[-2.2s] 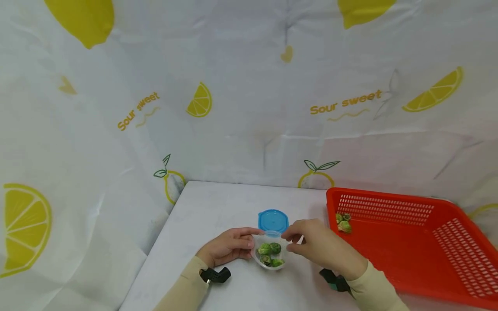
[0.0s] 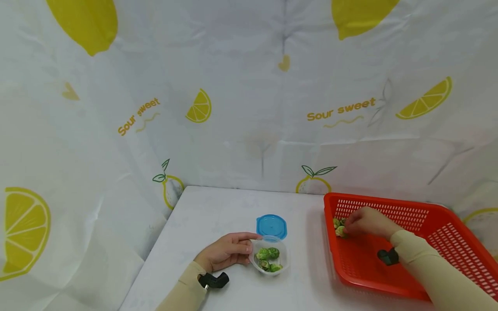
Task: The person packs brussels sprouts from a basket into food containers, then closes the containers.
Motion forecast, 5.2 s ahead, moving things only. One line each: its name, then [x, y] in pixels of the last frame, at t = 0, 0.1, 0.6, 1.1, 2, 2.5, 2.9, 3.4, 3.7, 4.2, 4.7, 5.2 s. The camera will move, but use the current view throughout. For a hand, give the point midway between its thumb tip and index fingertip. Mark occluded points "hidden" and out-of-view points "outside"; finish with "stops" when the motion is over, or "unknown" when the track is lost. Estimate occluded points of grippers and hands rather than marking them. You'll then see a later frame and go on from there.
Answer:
large pale green brussels sprout: [341, 232] [340, 231] [340, 233] [339, 236] [342, 232] [357, 228] [356, 226] [334, 225] [311, 229] [285, 243] [274, 251] [275, 254]
right hand: [352, 230] [351, 230] [348, 231] [346, 235] [349, 231] [363, 227] [363, 225] [339, 224] [316, 228] [289, 241] [281, 251] [280, 254]

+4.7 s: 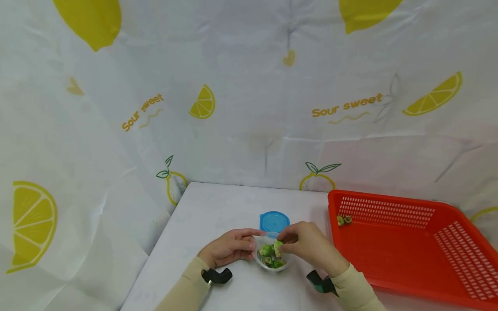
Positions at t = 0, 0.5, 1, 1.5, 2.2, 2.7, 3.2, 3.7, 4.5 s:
right hand: [284, 248] [284, 251] [284, 251] [287, 249] [336, 220] [359, 217] stops

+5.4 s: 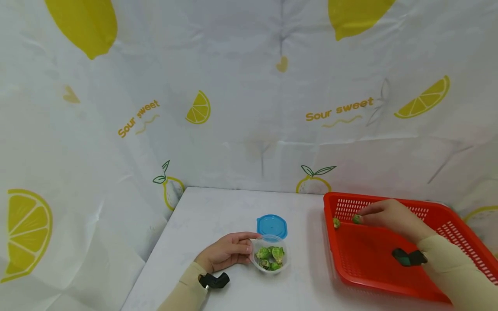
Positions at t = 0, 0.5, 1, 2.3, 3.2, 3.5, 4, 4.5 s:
small dark green brussels sprout: [357, 219] [336, 216] [288, 227] [272, 259] [277, 263] stops
right hand: [364, 218] [341, 216] [296, 226] [278, 259] [301, 249] [325, 230] [346, 217] [345, 217]

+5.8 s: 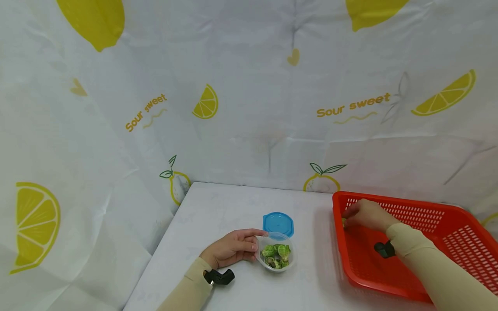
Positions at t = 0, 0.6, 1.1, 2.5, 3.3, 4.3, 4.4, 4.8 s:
small light green brussels sprout: [344, 222] [345, 223] [344, 223] [358, 220] [315, 220] [274, 246] stops
right hand: [350, 222] [351, 223] [351, 223] [365, 222] [321, 222] [280, 248] [280, 249] [281, 235]

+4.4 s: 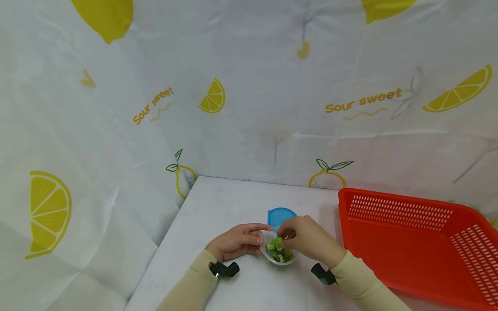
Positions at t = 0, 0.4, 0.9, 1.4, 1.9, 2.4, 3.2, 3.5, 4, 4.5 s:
blue plastic lid: [281, 217] [281, 217] [281, 217] [281, 217] [285, 218] [284, 208] [282, 216] [281, 225] [282, 235] [282, 240]
left hand: [272, 235] [273, 236] [273, 236] [267, 219] [276, 218] [274, 207] [266, 213] [267, 220] [268, 229] [270, 235]
right hand: [285, 244] [287, 231] [293, 214] [307, 217] [305, 221] [306, 211] [309, 220] [305, 226] [303, 236] [304, 239]

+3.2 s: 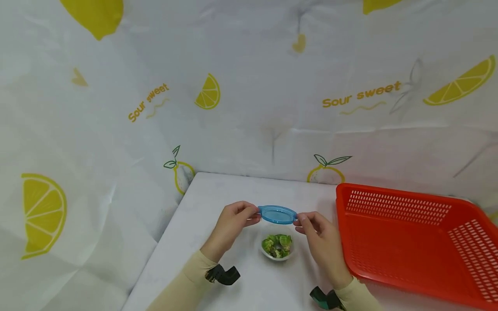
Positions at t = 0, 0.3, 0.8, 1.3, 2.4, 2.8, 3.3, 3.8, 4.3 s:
blue plastic lid: [277, 214] [276, 223] [277, 233] [277, 238] stops
left hand: [263, 210] [264, 217] [265, 226] [267, 231] stops
right hand: [305, 217] [301, 223] [299, 233] [300, 235] [299, 237] stops

